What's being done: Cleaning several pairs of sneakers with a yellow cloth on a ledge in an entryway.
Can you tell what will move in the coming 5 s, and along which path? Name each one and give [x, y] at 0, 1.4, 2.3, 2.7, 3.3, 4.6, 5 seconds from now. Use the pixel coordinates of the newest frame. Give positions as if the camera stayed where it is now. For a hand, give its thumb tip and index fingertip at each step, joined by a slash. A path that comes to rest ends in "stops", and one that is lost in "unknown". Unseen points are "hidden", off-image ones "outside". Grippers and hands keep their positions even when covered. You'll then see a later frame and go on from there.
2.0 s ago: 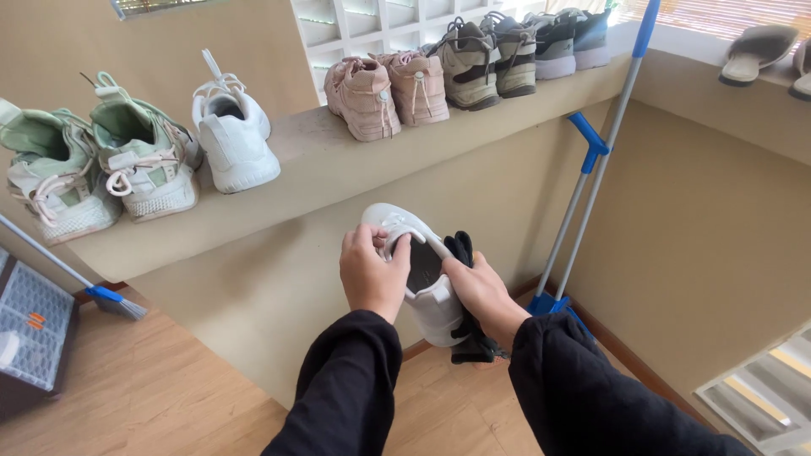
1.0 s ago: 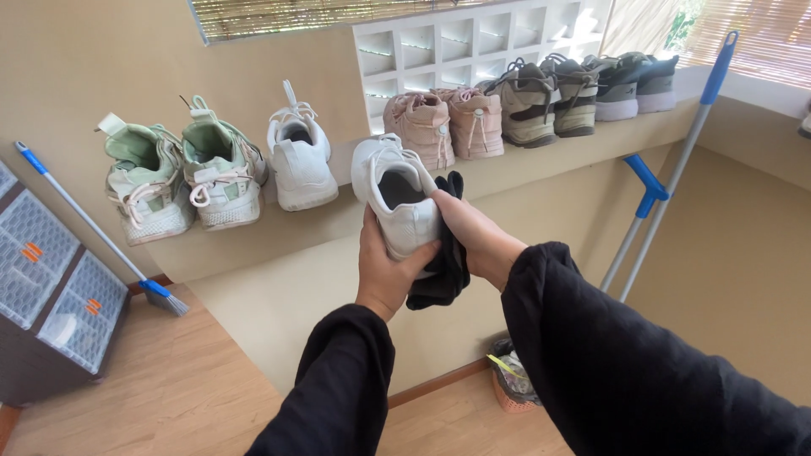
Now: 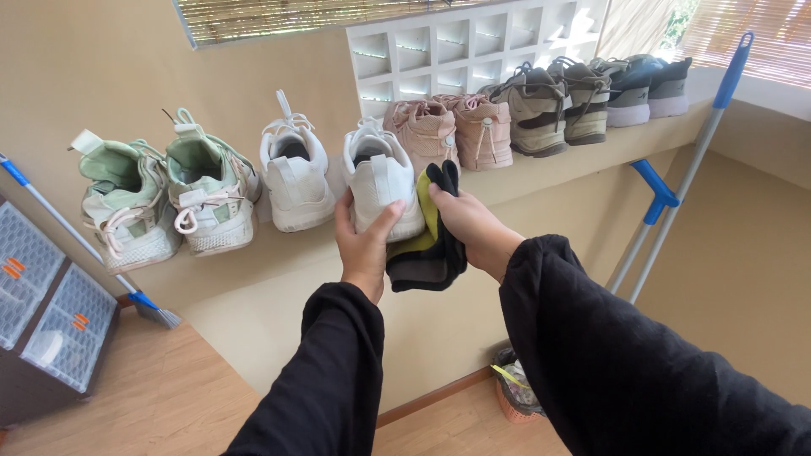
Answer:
white sneaker: [379, 177] [359, 149] stops
pink sneaker: [422, 134] [422, 134] [422, 134] [420, 130] [434, 145] [445, 195] [530, 239]
yellow cloth with black trim: [428, 238] [410, 208] [493, 210] [494, 194] [498, 199] [538, 219] [586, 242]
left hand: [397, 205]/[359, 184] [375, 175]/[379, 188] [439, 180]/[431, 199] [421, 107]/[426, 132] [442, 118]/[447, 144] [464, 246]/[423, 242] [541, 305]/[474, 247]
right hand: [434, 184]/[420, 195] [392, 179]/[402, 172] [493, 182]/[497, 185] [494, 166]/[497, 168] [498, 171]/[498, 175] [560, 185]/[540, 190] [543, 221]/[562, 212]

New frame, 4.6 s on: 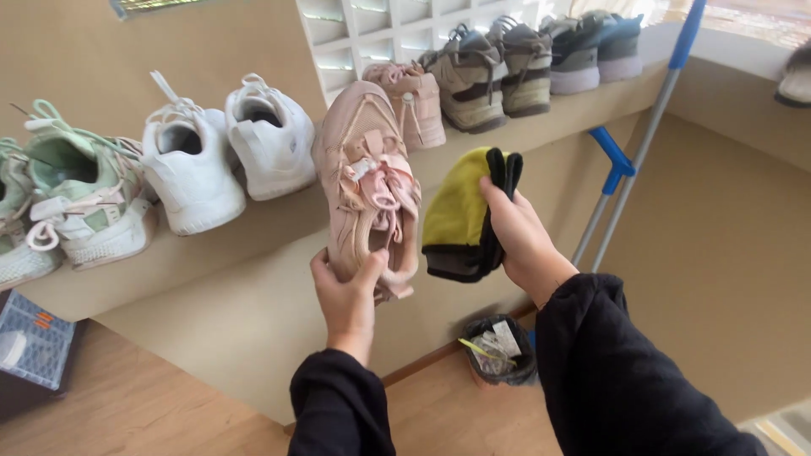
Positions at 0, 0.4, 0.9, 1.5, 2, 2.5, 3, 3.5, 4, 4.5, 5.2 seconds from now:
pink sneaker: [369, 190] [455, 241] [503, 256] [483, 277] [470, 267] [470, 254] [455, 245] [476, 270] [453, 242] [477, 273] [457, 263]
yellow cloth with black trim: [468, 215] [509, 244] [580, 257] [524, 178] [487, 200] [585, 173] [506, 193] [504, 163] [457, 276] [489, 173] [463, 267]
left hand: [378, 252]/[344, 243] [460, 314]/[388, 252] [460, 277]/[478, 287] [475, 294]/[444, 280] [462, 279]/[452, 271] [441, 280]/[454, 283] [435, 259]/[446, 265] [466, 281]/[454, 274] [418, 283]/[428, 281] [441, 258]/[456, 282] [405, 261]/[448, 265]
right hand: [487, 179]/[472, 183] [458, 223]/[489, 209] [553, 222]/[527, 225] [513, 230]/[520, 198] [504, 251]/[495, 193] [577, 170]/[565, 192] [505, 241]/[505, 207] [503, 186]/[500, 160] [484, 284]/[466, 280] [471, 215]/[475, 173] [469, 335]/[440, 274]

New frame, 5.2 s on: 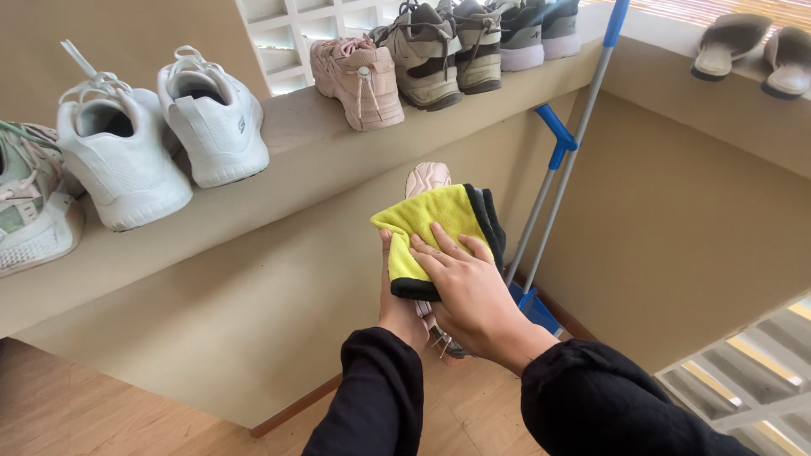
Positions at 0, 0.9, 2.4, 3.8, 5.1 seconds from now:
pink sneaker: [428, 234] [462, 235] [436, 225] [443, 279] [414, 261]
yellow cloth with black trim: [436, 237] [534, 131] [508, 271] [460, 227] [487, 225]
left hand: [376, 237]/[418, 239] [438, 231]/[450, 243] [394, 222]/[452, 245] [422, 210]/[431, 226] [373, 204]/[371, 221]
right hand: [447, 302]/[414, 245] [528, 164]/[528, 138] [526, 273]/[521, 237] [439, 241]/[440, 234] [491, 271]/[472, 227]

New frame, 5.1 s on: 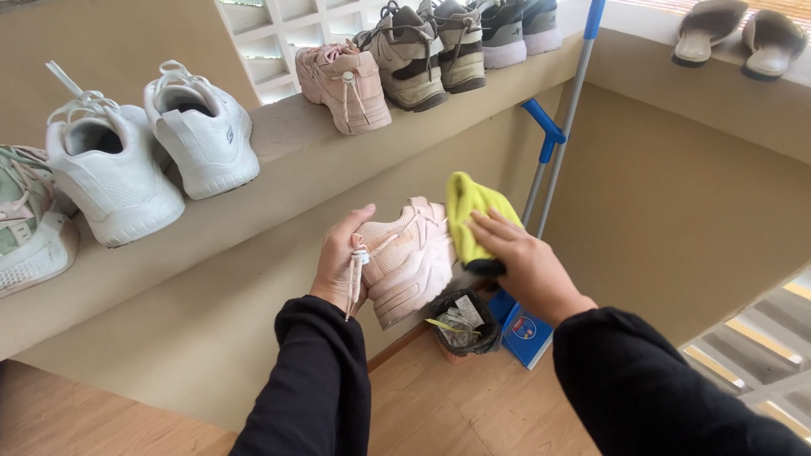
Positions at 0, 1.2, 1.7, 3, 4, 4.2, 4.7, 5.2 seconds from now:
pink sneaker: [408, 260] [425, 241] [435, 240] [429, 218] [428, 218] [426, 234] [427, 252] [424, 211]
yellow cloth with black trim: [479, 220] [480, 261] [471, 271] [471, 263] [469, 261] [462, 284] [531, 188] [412, 236]
left hand: [364, 205]/[363, 222] [440, 251]/[421, 269] [437, 265]/[418, 275] [406, 247]/[412, 241] [390, 236]/[415, 233] [403, 242]/[418, 240] [392, 247]/[409, 248] [377, 226]/[404, 215]
right hand: [485, 266]/[464, 223] [478, 216]/[471, 227] [458, 252]/[458, 257] [444, 278]/[458, 259] [442, 283]/[468, 249] [446, 292]/[457, 270] [512, 204]/[512, 212] [416, 280]/[405, 240]

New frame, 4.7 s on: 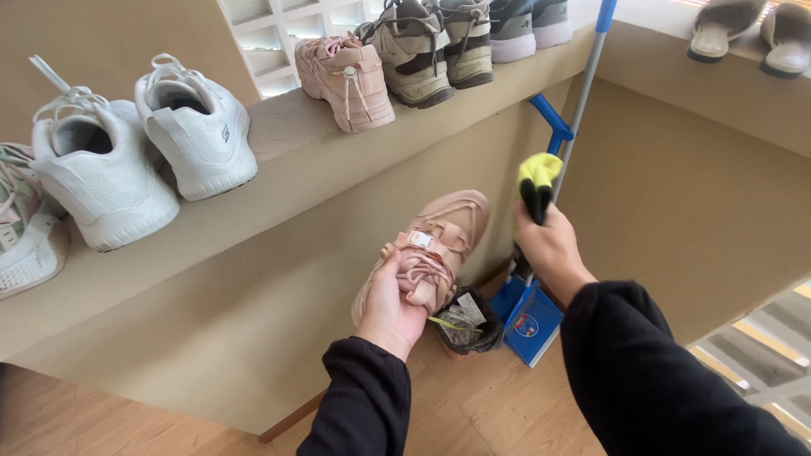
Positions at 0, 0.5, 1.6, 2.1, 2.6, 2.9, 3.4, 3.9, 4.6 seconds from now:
pink sneaker: [427, 253] [424, 210] [397, 206] [399, 250] [405, 243] [402, 218] [412, 237] [409, 222] [418, 206]
yellow cloth with black trim: [536, 187] [411, 238] [455, 238] [415, 179] [500, 181] [503, 200] [468, 214] [454, 257] [466, 237]
left hand: [391, 248]/[409, 248] [376, 226]/[403, 214] [337, 215]/[375, 194] [368, 212]/[399, 209] [360, 227]/[392, 224] [338, 223]/[380, 207] [392, 237]/[389, 229] [381, 228]/[376, 224] [391, 216]/[395, 206]
right hand: [516, 204]/[516, 212] [415, 284]/[405, 242] [471, 292]/[431, 253] [442, 224]/[409, 164] [529, 209]/[511, 179] [510, 193]/[517, 175] [483, 265]/[469, 204] [475, 315]/[445, 259] [453, 264]/[451, 247]

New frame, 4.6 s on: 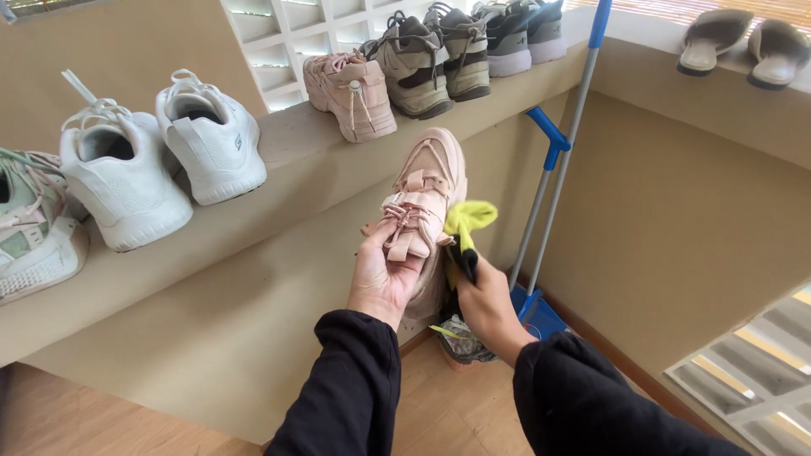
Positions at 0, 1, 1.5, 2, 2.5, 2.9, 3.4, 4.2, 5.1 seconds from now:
pink sneaker: [421, 209] [449, 203] [460, 238] [460, 223] [459, 240] [457, 238] [440, 238] [405, 246] [343, 164]
yellow cloth with black trim: [466, 238] [463, 319] [477, 333] [475, 326] [472, 336] [469, 332] [466, 334] [487, 335] [415, 250]
left hand: [395, 218]/[399, 209] [412, 213]/[417, 216] [413, 247]/[424, 246] [450, 258]/[416, 228] [435, 235]/[426, 234] [433, 227]/[416, 232] [425, 257]/[418, 271] [382, 258]/[386, 270] [324, 165]/[311, 176]
right hand: [454, 264]/[452, 248] [499, 250]/[465, 257] [513, 257]/[494, 261] [508, 244]/[480, 263] [510, 259]/[483, 276] [503, 252]/[477, 273] [490, 248]/[461, 269] [459, 291]/[446, 259] [395, 203]/[381, 181]

